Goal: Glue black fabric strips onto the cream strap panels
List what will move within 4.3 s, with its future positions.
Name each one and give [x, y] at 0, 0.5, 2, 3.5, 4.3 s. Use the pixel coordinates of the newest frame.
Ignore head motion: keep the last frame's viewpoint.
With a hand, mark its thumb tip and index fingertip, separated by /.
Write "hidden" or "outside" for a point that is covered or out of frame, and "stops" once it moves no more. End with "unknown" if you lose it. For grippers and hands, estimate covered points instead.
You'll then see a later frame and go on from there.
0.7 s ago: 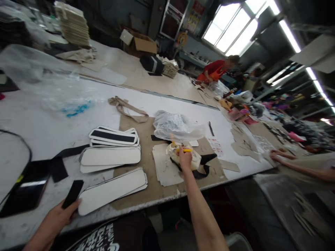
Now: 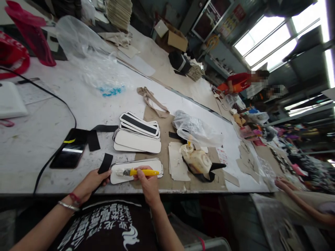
yellow-handled glue brush: [139, 172] [143, 173] [135, 165] [156, 180] [120, 167]
black fabric strip: hidden hidden hidden [150, 183] [133, 179]
left hand: [116, 171]/[110, 178] [113, 170]/[108, 178] [118, 171]/[118, 184] unknown
right hand: [139, 170]/[138, 170] [140, 171]/[139, 171] [124, 167]/[125, 168] [155, 180]/[156, 184] [120, 170]/[124, 169]

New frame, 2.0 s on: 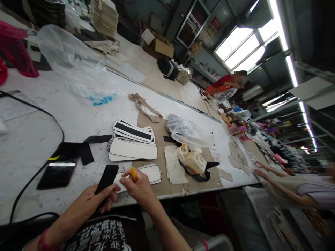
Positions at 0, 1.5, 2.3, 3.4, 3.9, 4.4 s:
yellow-handled glue brush: [134, 175] [156, 187] [118, 179] [162, 171] [159, 168] [158, 169]
bundle of black fabric strips: [107, 181] hidden [100, 182] [104, 178] stops
black fabric strip: hidden [150, 191] [132, 189] [135, 180] stops
right hand: [123, 179]/[124, 179] [155, 187]/[157, 191] [117, 182]/[121, 180] [159, 174]/[160, 177] [156, 170]/[159, 170] [156, 170]/[160, 170]

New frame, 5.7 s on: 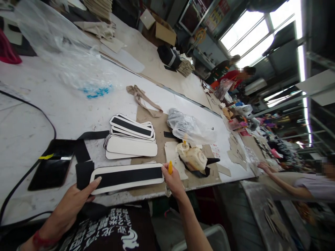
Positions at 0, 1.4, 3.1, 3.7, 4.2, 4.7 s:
yellow-handled glue brush: [170, 170] [169, 183] [174, 143] [133, 179] [147, 179] [175, 178]
bundle of black fabric strips: [84, 176] [77, 176] [86, 153] [97, 178] stops
cream strap panel: [127, 177] [121, 182] [129, 127] stops
black fabric strip: [127, 177] [121, 182] [129, 127] stops
left hand: [104, 178]/[103, 179] [97, 177]/[95, 174] [102, 159]/[96, 165] [109, 182]/[104, 189] [109, 182]/[103, 189] [110, 182]/[102, 192]
right hand: [163, 166]/[162, 169] [159, 177]/[159, 181] [169, 139]/[163, 144] [128, 176]/[130, 178] [144, 176]/[144, 178] [173, 171]/[170, 172]

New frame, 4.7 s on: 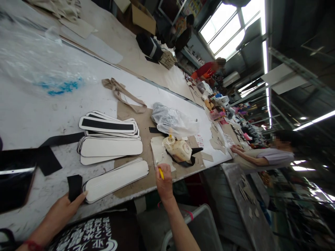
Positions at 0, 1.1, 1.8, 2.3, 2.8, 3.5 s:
yellow-handled glue brush: [161, 174] [133, 191] [120, 189] [161, 171] [101, 183] [99, 181]
bundle of black fabric strips: [75, 188] [75, 192] [79, 203] [71, 214] [64, 196] [76, 186]
black fabric strip: hidden hidden [96, 193] [150, 176] [110, 190] [114, 188]
left hand: [89, 190]/[81, 202] [84, 195]/[88, 202] [97, 204]/[97, 210] [85, 216]/[84, 221] [85, 193]/[84, 193] [94, 186]/[86, 195]
right hand: [158, 167]/[156, 168] [127, 187]/[124, 190] [108, 187]/[111, 195] [150, 169]/[152, 172] [99, 188]/[105, 187] [101, 184]/[104, 182]

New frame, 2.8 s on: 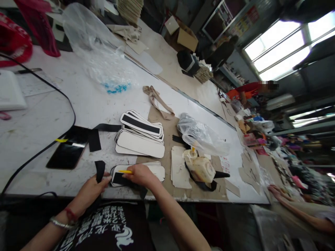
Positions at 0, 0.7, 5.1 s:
yellow-handled glue brush: [125, 172] [124, 170] [171, 178]
bundle of black fabric strips: [99, 172] [107, 167] hidden
cream strap panel: [139, 174] [139, 174] [130, 172]
black fabric strip: [131, 181] [133, 181] [130, 172]
left hand: [114, 176]/[111, 175] [120, 173]/[112, 178] unknown
right hand: [123, 176]/[127, 177] [124, 173]/[127, 172] [164, 174]/[164, 179]

